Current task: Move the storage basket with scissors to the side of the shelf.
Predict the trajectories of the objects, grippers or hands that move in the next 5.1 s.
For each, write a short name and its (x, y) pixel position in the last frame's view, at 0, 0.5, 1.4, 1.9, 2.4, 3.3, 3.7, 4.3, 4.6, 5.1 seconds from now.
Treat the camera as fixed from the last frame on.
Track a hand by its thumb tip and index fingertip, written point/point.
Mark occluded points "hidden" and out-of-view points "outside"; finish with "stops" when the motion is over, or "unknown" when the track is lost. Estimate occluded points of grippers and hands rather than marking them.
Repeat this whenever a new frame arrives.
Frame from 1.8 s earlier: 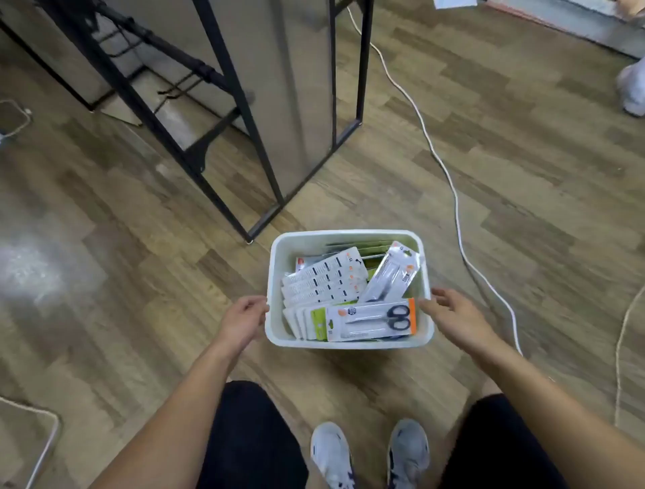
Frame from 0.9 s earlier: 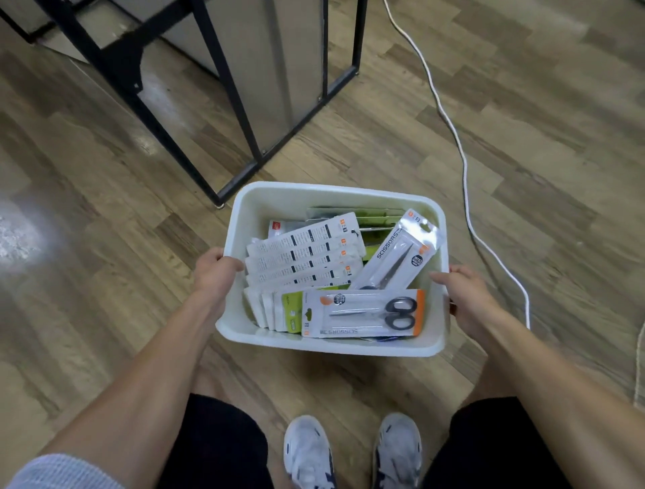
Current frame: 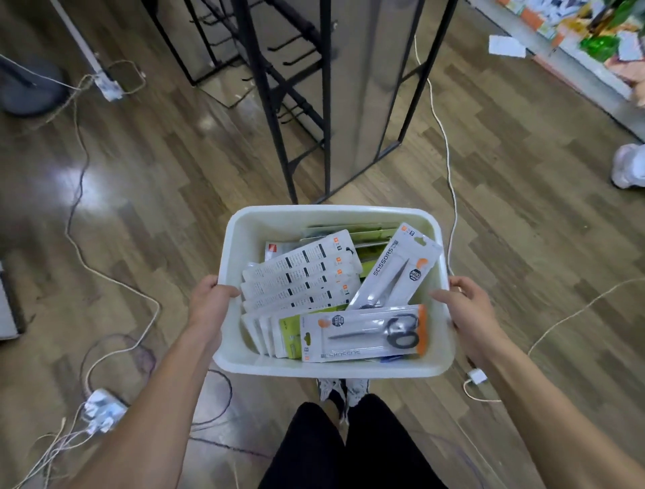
white plastic basket: (335, 291) (283, 276) (90, 178) (31, 123) outside outside outside outside outside (42, 40)
left hand: (235, 295)/(235, 284) (167, 292)/(161, 287) outside outside outside outside outside outside outside (17, 16)/(22, 14)
right hand: (430, 296)/(433, 290) (401, 257)/(404, 243) (198, 153)/(196, 138) (134, 93)/(129, 80) (82, 25)/(80, 12) outside outside outside outside (54, 61)/(72, 70)

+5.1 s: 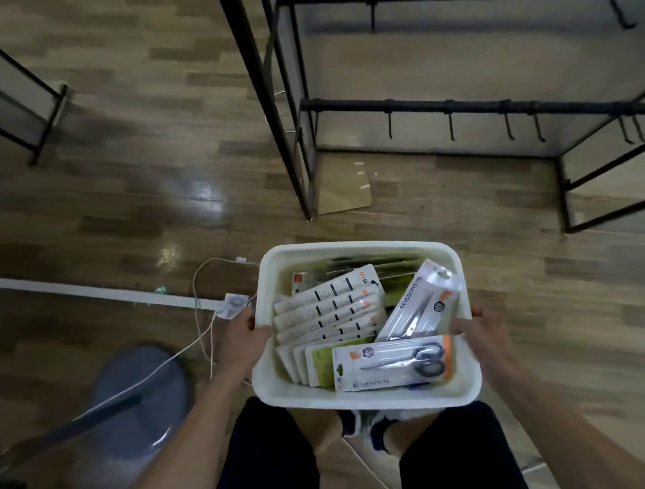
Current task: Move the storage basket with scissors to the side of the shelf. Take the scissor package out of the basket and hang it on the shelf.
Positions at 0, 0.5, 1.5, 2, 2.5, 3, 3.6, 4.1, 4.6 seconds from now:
white and orange scissors pack: (392, 364) (392, 364) (360, 348) (356, 346) (352, 338) (352, 339) hidden hidden hidden
white and orange scissors pack: (420, 305) (420, 305) (420, 305) (420, 305) (381, 318) (378, 314) (337, 314) stops
green scissors pack: (324, 367) (324, 367) (324, 367) (324, 367) (324, 367) (324, 367) (324, 367) (369, 338) (379, 334)
left hand: (268, 333)/(271, 324) (300, 313)/(298, 312) (322, 299)/(316, 285) (326, 300)/(338, 304) (341, 312)/(341, 304) (336, 306)/(341, 301) (337, 311)/(333, 301) (332, 306)/(330, 297) (327, 307)/(330, 300)
right hand: (452, 330)/(450, 317) (412, 321)/(416, 316) (375, 334)/(376, 318) (371, 308)/(371, 307) (382, 317)/(397, 311) (385, 308)/(385, 308) (376, 332)/(379, 316) (377, 313)/(383, 300) (404, 297)/(404, 293)

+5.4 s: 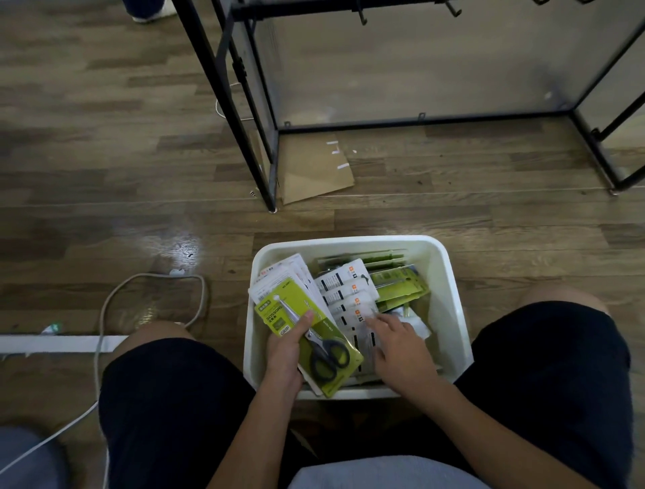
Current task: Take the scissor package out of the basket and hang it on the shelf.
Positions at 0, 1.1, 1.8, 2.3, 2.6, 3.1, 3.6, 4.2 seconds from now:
green scissors pack: (309, 337) (319, 342) (289, 312) (285, 313) hidden hidden hidden hidden
white and orange scissors pack: hidden (401, 286) (337, 332) (339, 337) (335, 332) (331, 249) hidden hidden
white and orange scissors pack: hidden (356, 280) (291, 291) (288, 290) (285, 275) (237, 157) hidden hidden
left hand: (317, 319)/(312, 312) (318, 305)/(310, 308) (337, 303)/(334, 308) (336, 319)/(332, 311) (333, 313)/(333, 303) (330, 206)/(328, 218) unknown
right hand: (374, 344)/(366, 320) (434, 297)/(433, 290) (364, 339)/(364, 332) (367, 316)/(360, 314) (358, 313)/(359, 304) (370, 205)/(374, 204) unknown

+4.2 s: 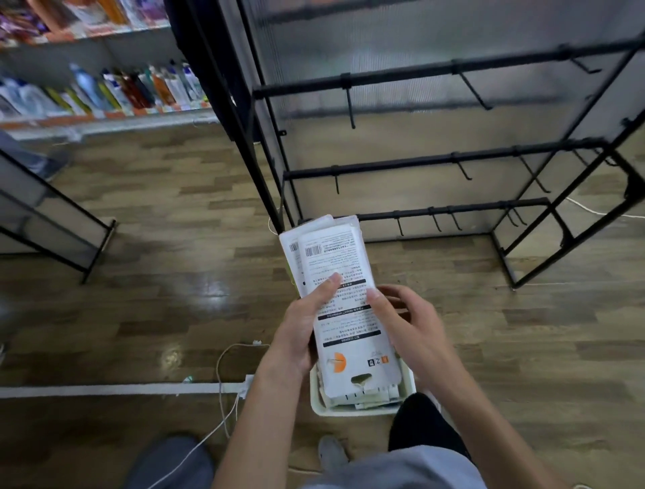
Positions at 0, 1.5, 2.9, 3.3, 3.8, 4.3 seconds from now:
green scissors pack: hidden (288, 203) (237, 132) (229, 134) (225, 143) (236, 130)
white and orange scissors pack: (349, 310) (342, 212) outside outside outside outside
white and orange scissors pack: (293, 249) (301, 186) (292, 147) (290, 151) (287, 160) (298, 147)
left hand: (341, 280)/(353, 277) (308, 196)/(340, 209) (290, 113)/(283, 124) (285, 122)/(276, 126) (275, 133)/(272, 135) (286, 120)/(281, 122)
right hand: (374, 290)/(369, 289) (362, 223)/(349, 208) outside/(335, 12) outside outside outside

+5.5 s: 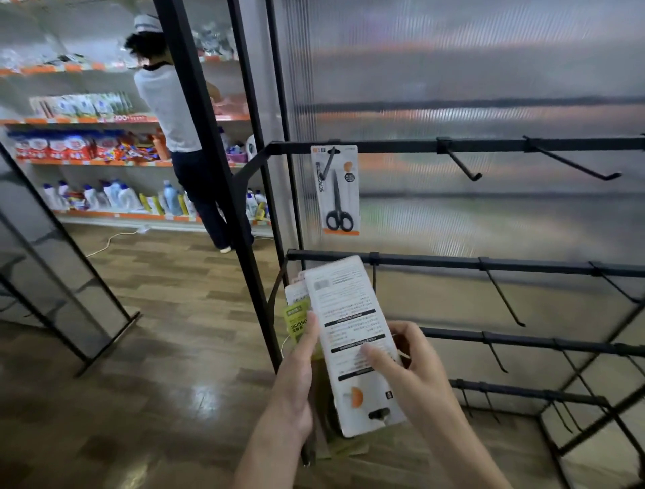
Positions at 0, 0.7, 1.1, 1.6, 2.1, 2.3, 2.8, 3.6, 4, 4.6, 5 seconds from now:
green scissors pack: (302, 338) (325, 387) (326, 382) (327, 384) (325, 378) (322, 372) (325, 362) (317, 356) (324, 355) (338, 378) (379, 376)
white and orange scissors pack: (355, 345) (348, 338) (393, 287) (399, 290) (343, 248) (342, 244) (339, 214) (335, 192) stops
white and orange scissors pack: hidden (293, 299) (299, 296) (302, 299) (294, 297) (292, 292) (301, 287) (292, 279) (299, 289) (314, 299) (329, 380)
left hand: (319, 315)/(338, 316) (320, 342)/(325, 333) (318, 337)/(323, 342) (323, 339)/(320, 348) (320, 334)/(320, 340) (315, 327)/(318, 336) (320, 321)/(315, 324) (312, 315)/(313, 314) (328, 322)/(331, 324) (328, 335)/(351, 337) (343, 356)/(352, 341)
right hand: (364, 346)/(374, 331) (377, 364)/(358, 334) (398, 296)/(417, 332) (411, 270)/(398, 280) (342, 215)/(346, 236) (337, 209)/(340, 233) (340, 187)/(340, 201) (337, 271)/(350, 257) (305, 394)/(341, 322) (320, 404)/(359, 338) (369, 373)/(398, 349)

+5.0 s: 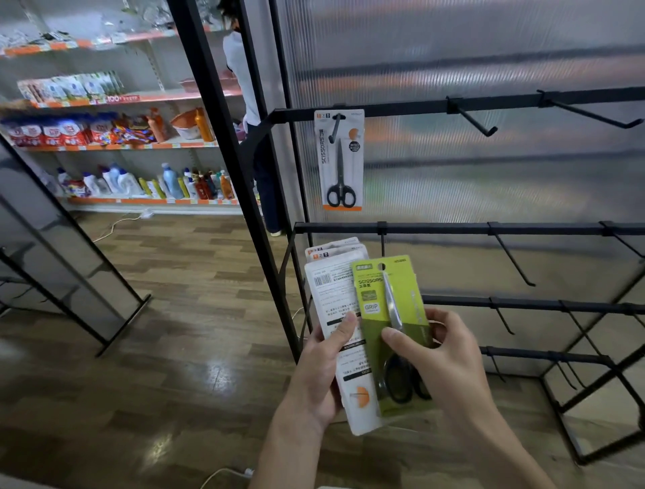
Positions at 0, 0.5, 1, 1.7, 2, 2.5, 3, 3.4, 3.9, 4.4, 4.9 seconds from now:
white and orange scissors pack: hidden hidden hidden hidden hidden hidden (438, 306) (422, 330) (387, 342) (335, 354) (333, 310)
green scissors pack: (394, 335) (444, 317) (501, 211) (462, 169) (451, 157) (449, 147) stops
white and orange scissors pack: (346, 341) (371, 337) (426, 328) (433, 291) (439, 278) (436, 275) (486, 265) (494, 302) (473, 313) (442, 303) (397, 225)
left hand: (358, 317)/(365, 305) (380, 313)/(382, 304) (424, 304)/(415, 296) (430, 270)/(420, 263) (439, 256)/(423, 249) (438, 258)/(426, 251) (446, 287)/(438, 288) (446, 321)/(418, 307) (402, 342)/(389, 319) (347, 355)/(338, 333) (342, 310)/(332, 290)
right hand: (384, 331)/(412, 309) (462, 306)/(457, 306) (530, 203)/(524, 204) (479, 158)/(478, 168) (464, 147)/(466, 157) (441, 279)/(449, 236) (509, 293)/(472, 277) (510, 313)/(487, 306) (495, 355)/(487, 322) (436, 272)/(448, 256) (384, 193)/(389, 182)

